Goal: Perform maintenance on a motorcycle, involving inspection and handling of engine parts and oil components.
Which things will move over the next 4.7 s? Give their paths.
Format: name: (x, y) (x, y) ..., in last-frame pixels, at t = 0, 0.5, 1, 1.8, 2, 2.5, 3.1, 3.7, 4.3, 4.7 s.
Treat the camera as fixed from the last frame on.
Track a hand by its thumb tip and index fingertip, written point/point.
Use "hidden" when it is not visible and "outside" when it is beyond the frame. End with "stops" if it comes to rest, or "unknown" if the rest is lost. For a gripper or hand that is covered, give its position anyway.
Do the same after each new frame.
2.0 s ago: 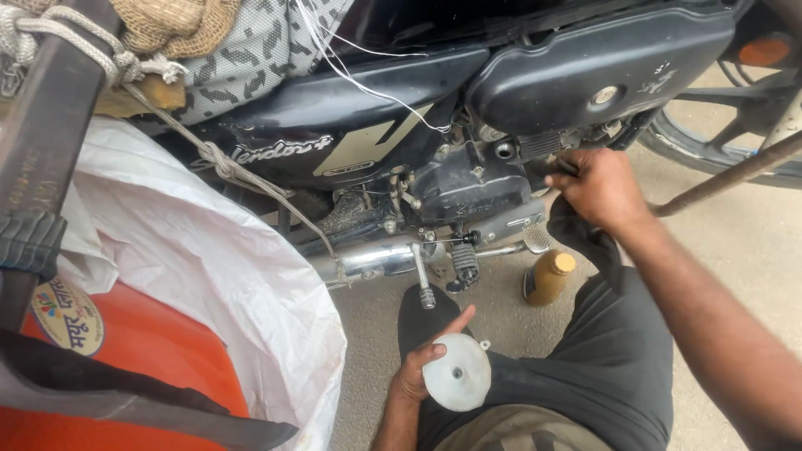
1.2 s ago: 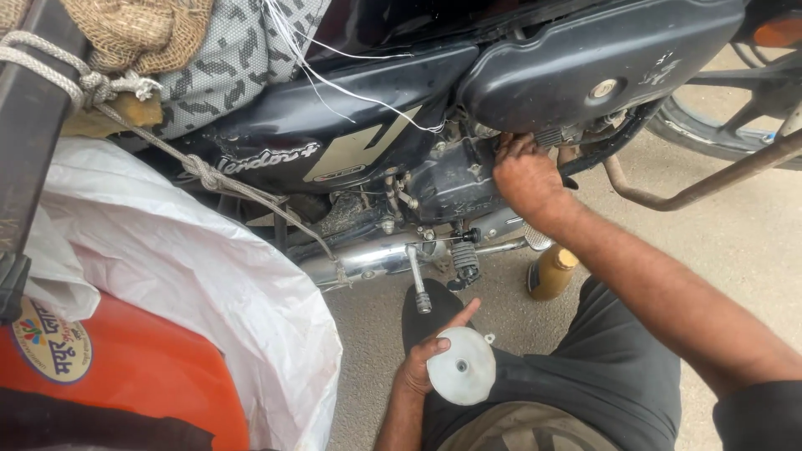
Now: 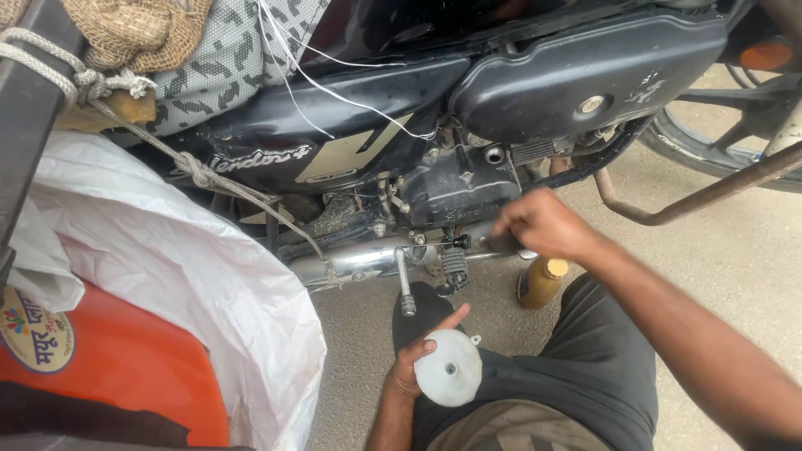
white plastic funnel: (449, 368) (440, 368) (416, 383) (377, 405) (346, 409) (356, 402) (377, 376) (504, 306) (520, 182) (486, 149)
black cloth rag: (504, 234) (613, 378) (494, 285) (336, 375) (330, 303) (339, 248) (334, 257) (321, 234) stops
left hand: (427, 340)/(460, 309) (422, 345)/(452, 312) (393, 364)/(416, 319) (342, 386)/(373, 344) (312, 404)/(344, 343) (324, 393)/(350, 341) (348, 363)/(371, 325) (490, 283)/(503, 227) (451, 190)/(454, 176) (452, 150)/(446, 138)
right hand: (516, 226)/(497, 231) (637, 316)/(625, 312) (529, 290)/(531, 282) (358, 366)/(326, 380) (329, 259)/(294, 269) (298, 230)/(268, 211) (329, 231)/(310, 225) (507, 364)/(521, 250) (503, 209)/(529, 143) (485, 173)/(494, 124)

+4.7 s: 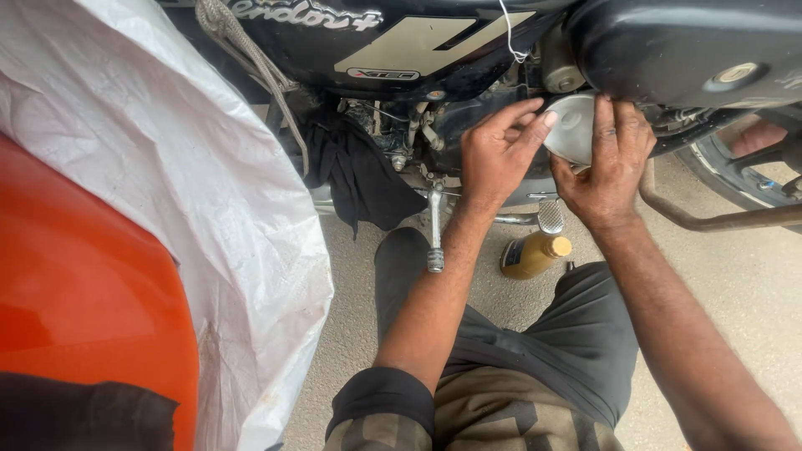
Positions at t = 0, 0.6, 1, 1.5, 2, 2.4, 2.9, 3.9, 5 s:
white plastic funnel: (573, 128) (562, 116) (569, 118) (587, 113) (586, 122) (597, 120) (572, 134) (645, 133) (645, 133)
golden oil bottle: (531, 256) (531, 256) (531, 256) (531, 256) (531, 256) (531, 256) (531, 256) (531, 256) (550, 283)
left hand: (545, 117)/(538, 102) (541, 98)/(539, 95) (540, 100)/(539, 96) (554, 101)/(551, 101) (562, 97)/(555, 95) (568, 90)/(558, 89) (549, 100)/(534, 92) (606, 275)/(586, 257) (598, 291)/(584, 263)
right hand: (558, 154)/(602, 101) (551, 146)/(591, 98) (549, 150)/(599, 103) (559, 157)/(614, 102) (561, 167)/(621, 101) (561, 159)/(623, 102) (729, 334)/(727, 293) (574, 273)/(597, 254) (601, 259)/(600, 288)

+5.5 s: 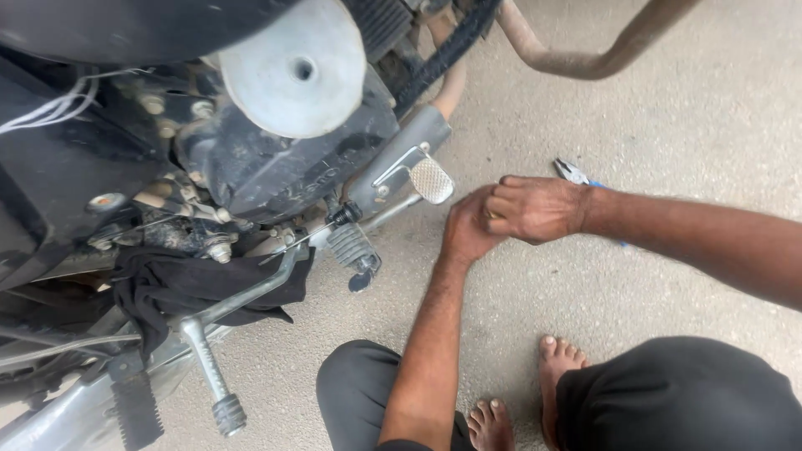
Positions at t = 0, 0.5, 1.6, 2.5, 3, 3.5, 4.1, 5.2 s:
golden oil bottle: (486, 222) (489, 212) (486, 205) (484, 239) (484, 239) (484, 239) (476, 224) (483, 229)
golden bottle cap: (496, 214) (513, 187) (531, 218) stops
blue-handled pliers: (583, 179) (583, 179) (583, 193) (615, 204) (601, 241) (544, 304) (608, 236) (526, 221)
left hand: (520, 232)/(505, 195) (508, 230)/(490, 188) (500, 218)/(482, 189) (611, 246)/(573, 164) (600, 223)/(600, 224) (503, 232)/(514, 230) (489, 241)/(479, 180) (510, 237)/(490, 206)
right hand: (500, 239)/(499, 229) (523, 198)/(492, 194) (542, 234)/(548, 184) (699, 241)/(681, 222) (630, 310)/(658, 242) (525, 323)/(541, 329) (568, 254)/(584, 258) (506, 224)/(514, 232)

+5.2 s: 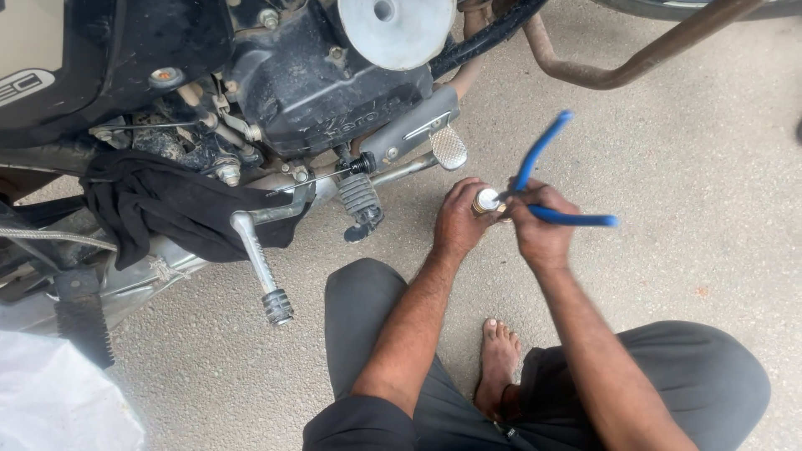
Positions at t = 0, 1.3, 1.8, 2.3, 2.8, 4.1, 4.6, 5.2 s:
golden oil bottle: (485, 204) (495, 201) (492, 216) (485, 213) (479, 210) (492, 212) (500, 222) hidden
blue-handled pliers: (536, 194) (608, 213) (553, 257) (542, 241) (566, 279) stops
left hand: (500, 218)/(486, 188) (509, 222)/(487, 168) (489, 185)/(490, 184) (498, 193)/(495, 183) (480, 187)/(478, 181) (489, 207)/(491, 184) (496, 212)/(501, 203) (505, 217)/(503, 206)
right hand: (511, 199)/(519, 206) (577, 219)/(584, 216) (546, 274)/(554, 274) (526, 246)/(560, 250) (478, 223)/(491, 192) (464, 225)/(491, 192) (475, 227)/(493, 209) (473, 223)/(486, 214)

